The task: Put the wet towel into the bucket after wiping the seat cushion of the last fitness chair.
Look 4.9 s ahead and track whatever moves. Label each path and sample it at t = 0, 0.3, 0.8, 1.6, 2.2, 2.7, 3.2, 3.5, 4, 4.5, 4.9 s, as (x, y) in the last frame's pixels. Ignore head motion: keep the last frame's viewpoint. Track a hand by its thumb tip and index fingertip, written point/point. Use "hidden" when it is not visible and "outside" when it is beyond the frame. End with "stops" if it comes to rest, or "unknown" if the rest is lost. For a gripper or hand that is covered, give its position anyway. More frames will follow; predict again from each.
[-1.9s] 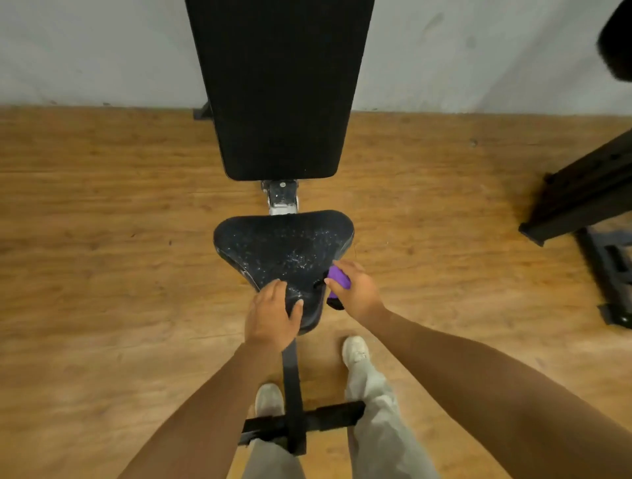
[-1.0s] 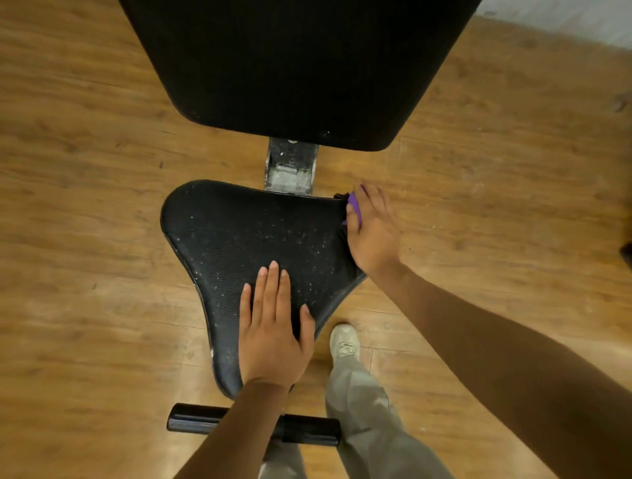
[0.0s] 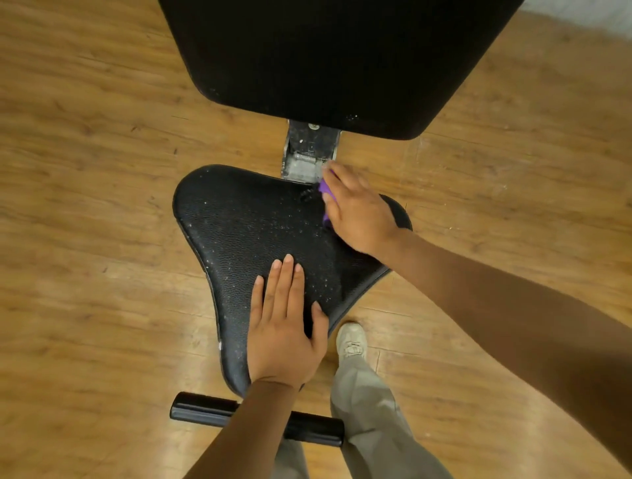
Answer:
purple towel with black trim: (327, 198) (362, 220) (235, 200) (210, 192) (215, 201) (273, 220) (332, 281) (358, 225) (348, 237) (316, 306) (266, 367)
left hand: (311, 300)/(293, 266) (311, 302)/(293, 268) (312, 300)/(294, 267) (314, 301)/(296, 267) (314, 301)/(296, 267) (311, 300)/(296, 269) (305, 300)/(293, 268) (303, 299)/(293, 270) (282, 314)/(274, 276) (247, 323)/(247, 277) (233, 320)/(243, 278)
right hand: (326, 197)/(327, 170) (360, 218)/(348, 190) (226, 190)/(210, 173) (192, 193)/(171, 180) (208, 212)/(184, 190) (274, 226)/(246, 210) (331, 288)/(307, 267) (355, 232)/(343, 205) (349, 245)/(338, 219) (319, 315)/(303, 287) (268, 392)/(244, 356)

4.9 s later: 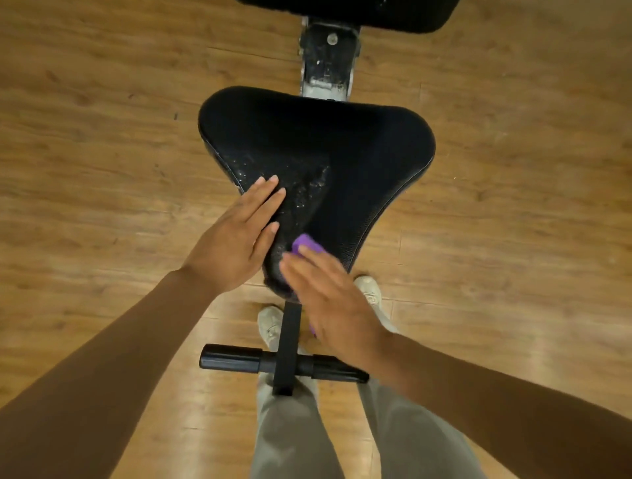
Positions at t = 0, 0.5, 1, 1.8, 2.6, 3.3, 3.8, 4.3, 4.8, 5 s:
purple towel with black trim: (309, 267) (344, 152) (333, 152) (304, 124) (227, 133) (216, 133) (233, 134) (268, 210) (263, 233) (279, 247)
left hand: (275, 221)/(277, 187) (275, 221)/(279, 187) (274, 218)/(279, 187) (279, 218)/(276, 189) (277, 223)/(264, 197) (279, 221)/(253, 204) (278, 220)/(250, 206) (345, 278)/(312, 257) (340, 281)/(312, 262) (334, 284)/(314, 266)
right hand: (313, 291)/(288, 257) (331, 155)/(340, 124) (335, 159)/(324, 133) (309, 121)/(296, 93) (222, 138)/(204, 116) (203, 128)/(189, 129) (238, 140)/(202, 136) (269, 218)/(244, 217) (263, 238)/(242, 244) (285, 251)/(257, 266)

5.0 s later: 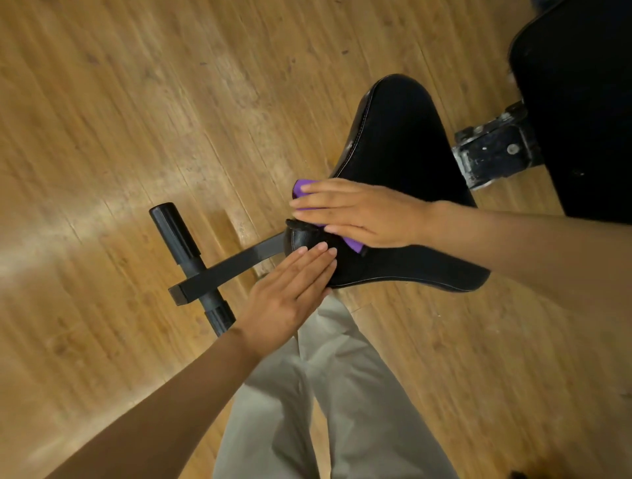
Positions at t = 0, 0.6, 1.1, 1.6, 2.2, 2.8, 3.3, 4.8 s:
purple towel with black trim: (328, 215) (338, 201) (320, 220) (323, 199) (345, 145) (390, 84) (405, 106) (307, 253)
left hand: (326, 281)/(331, 255) (326, 280)/(330, 253) (321, 277)/(331, 253) (320, 273)/(323, 238) (333, 254)/(321, 221) (335, 247)/(323, 214) (336, 248)/(323, 213) (285, 267)/(322, 184)
right hand: (328, 223)/(299, 207) (311, 188)/(318, 198) (299, 203)/(301, 208) (317, 201)/(313, 179) (331, 156)/(342, 126) (389, 75)/(389, 70) (405, 95)/(417, 69) (310, 285)/(292, 261)

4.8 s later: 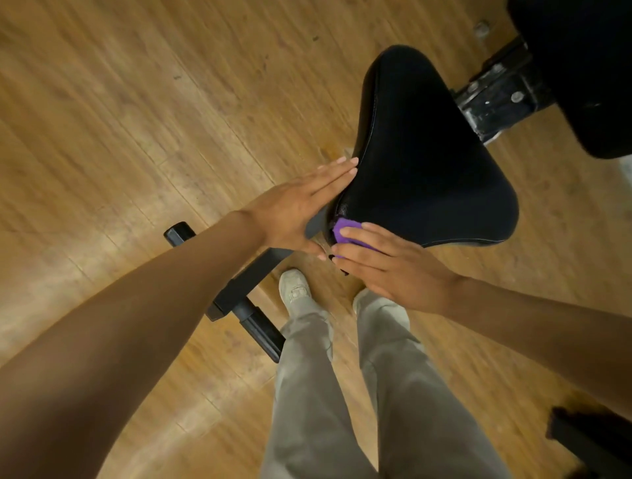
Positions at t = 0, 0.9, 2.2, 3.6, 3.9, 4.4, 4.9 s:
purple towel with black trim: (350, 236) (338, 231) (370, 254) (512, 219) (497, 223) (499, 198) (438, 170)
left hand: (328, 255)/(350, 166) (316, 237)/(357, 169) (378, 217)/(388, 186) (397, 208)/(394, 182) (394, 211)/(391, 183) stops
right hand: (360, 265)/(336, 247) (343, 260)/(322, 239) (398, 256)/(385, 246) (525, 211)/(512, 209) (497, 219)/(517, 215) (512, 183)/(516, 176) (429, 175)/(431, 147)

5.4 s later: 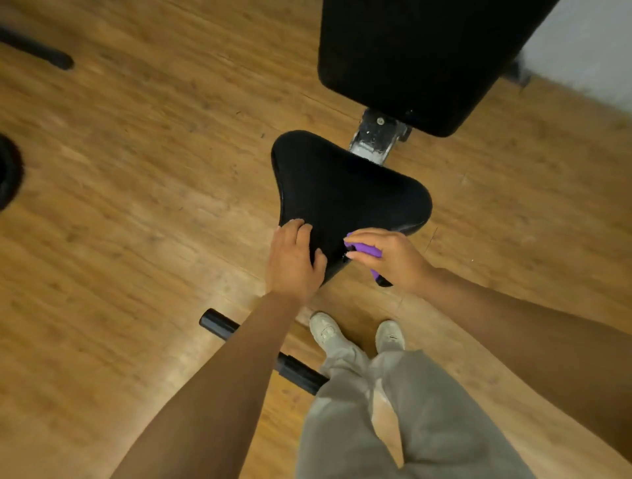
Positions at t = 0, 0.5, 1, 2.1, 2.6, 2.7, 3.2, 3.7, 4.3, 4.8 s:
purple towel with black trim: (368, 256) (347, 315) (301, 430) outside outside outside outside outside outside outside
left hand: (318, 248)/(307, 228) (307, 354)/(286, 323) outside outside outside outside outside outside outside unknown
right hand: (350, 257)/(346, 238) (321, 324)/(311, 303) (275, 460)/(262, 439) outside outside outside outside outside outside outside

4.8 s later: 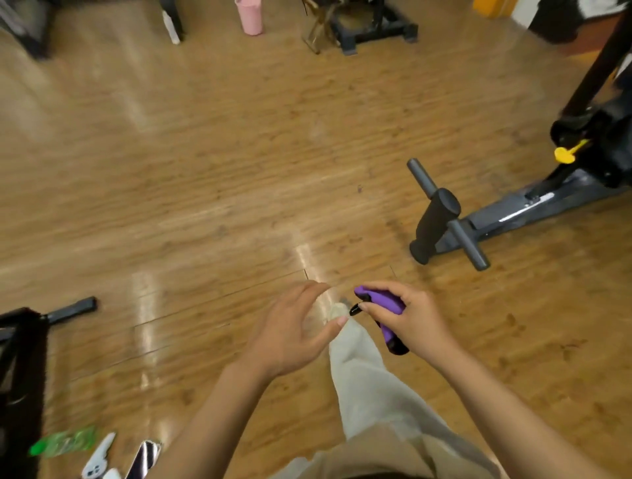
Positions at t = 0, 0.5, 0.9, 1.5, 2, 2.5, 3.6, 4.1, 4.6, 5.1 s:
purple towel with black trim: (384, 313) (340, 118) (302, 50) outside outside outside outside outside outside (250, 3)
left hand: (343, 319)/(330, 284) (315, 115)/(302, 115) (280, 41)/(273, 45) outside outside outside outside outside outside outside
right hand: (361, 307)/(361, 285) (326, 117)/(325, 110) (289, 49)/(290, 48) outside outside outside outside outside outside (248, 4)/(248, 6)

